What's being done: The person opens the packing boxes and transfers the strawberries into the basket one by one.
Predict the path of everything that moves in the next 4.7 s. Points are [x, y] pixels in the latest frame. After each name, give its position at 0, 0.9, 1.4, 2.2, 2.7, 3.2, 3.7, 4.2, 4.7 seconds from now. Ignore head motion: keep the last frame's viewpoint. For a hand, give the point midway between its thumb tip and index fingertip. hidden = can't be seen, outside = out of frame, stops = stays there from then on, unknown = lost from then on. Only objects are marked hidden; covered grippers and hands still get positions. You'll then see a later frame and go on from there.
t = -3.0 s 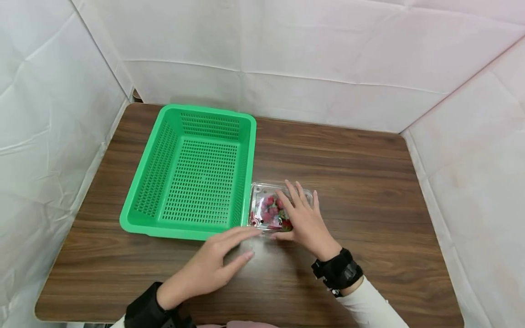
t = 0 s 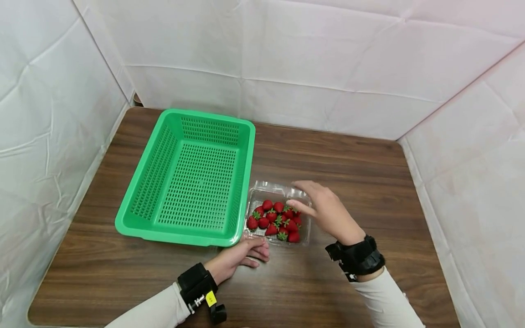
left hand: [272, 241] [272, 242] [272, 243] [286, 239] [223, 186] [142, 166] [148, 178] [145, 182] [145, 182]
right hand: [291, 192] [308, 181] [300, 198] [300, 199] [299, 198] [297, 197] [297, 197] [293, 194] [285, 218]

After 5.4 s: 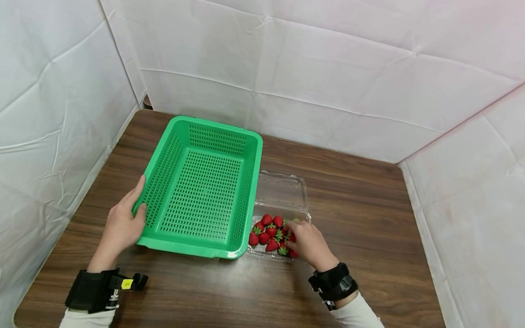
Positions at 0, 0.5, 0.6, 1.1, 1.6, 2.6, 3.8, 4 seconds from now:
red strawberry: [292, 237] [293, 232] [293, 230] [283, 216] [263, 202] [228, 196] hidden hidden
right hand: [286, 235] [287, 229] [287, 227] [276, 213] [258, 200] [226, 196] [190, 199] [186, 200]

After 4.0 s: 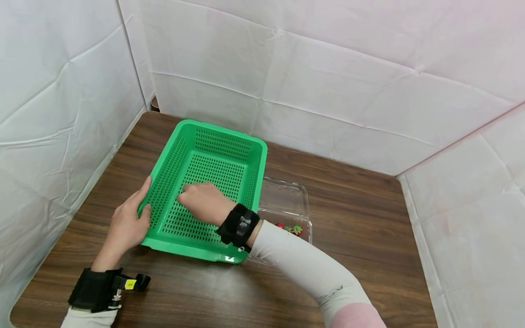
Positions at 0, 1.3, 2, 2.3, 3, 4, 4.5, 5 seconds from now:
right hand: [191, 202] [187, 217] [188, 220] [189, 221] [188, 222] [189, 209] [206, 200] [233, 199]

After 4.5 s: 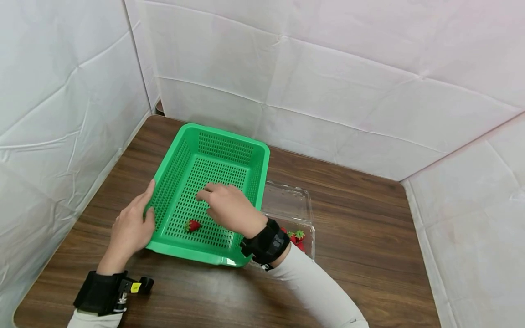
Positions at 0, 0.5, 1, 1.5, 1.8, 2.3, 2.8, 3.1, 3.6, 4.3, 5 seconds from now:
red strawberry: hidden [267, 248] [267, 248] [267, 248] [267, 248] [267, 248] [268, 247] [267, 248] [266, 248] [267, 246] [272, 236]
right hand: [207, 203] [234, 202] [267, 206] [283, 220] [279, 226] [271, 237] [267, 243] [267, 245] [267, 246] [267, 244] [271, 235]

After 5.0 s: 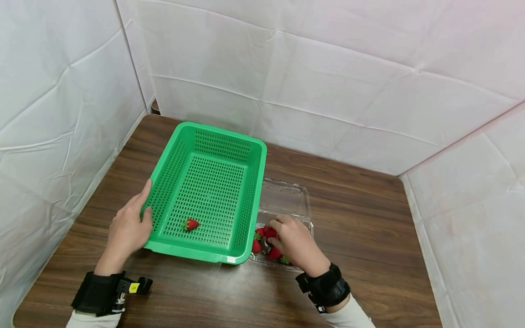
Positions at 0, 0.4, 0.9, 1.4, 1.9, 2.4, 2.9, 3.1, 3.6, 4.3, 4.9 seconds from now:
red strawberry: [270, 233] [270, 229] [263, 222] [244, 220] [233, 218] [220, 215] [207, 212] [198, 211] [193, 215] [192, 222] [194, 227]
right hand: [270, 232] [268, 227] [260, 220] [244, 220] [234, 219] [222, 215] [210, 212] [203, 211] [198, 216] [200, 218] [200, 227]

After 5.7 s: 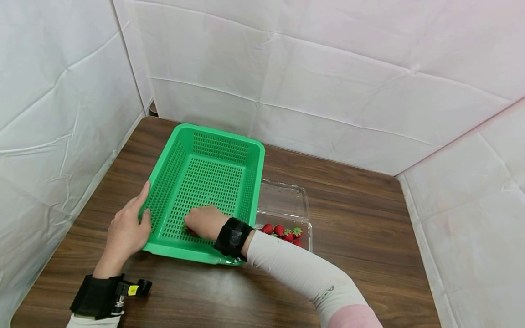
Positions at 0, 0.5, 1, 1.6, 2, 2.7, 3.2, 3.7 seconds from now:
right hand: [201, 226] [205, 223] [218, 209] [253, 209] [262, 213] [265, 225] [264, 234] [267, 231]

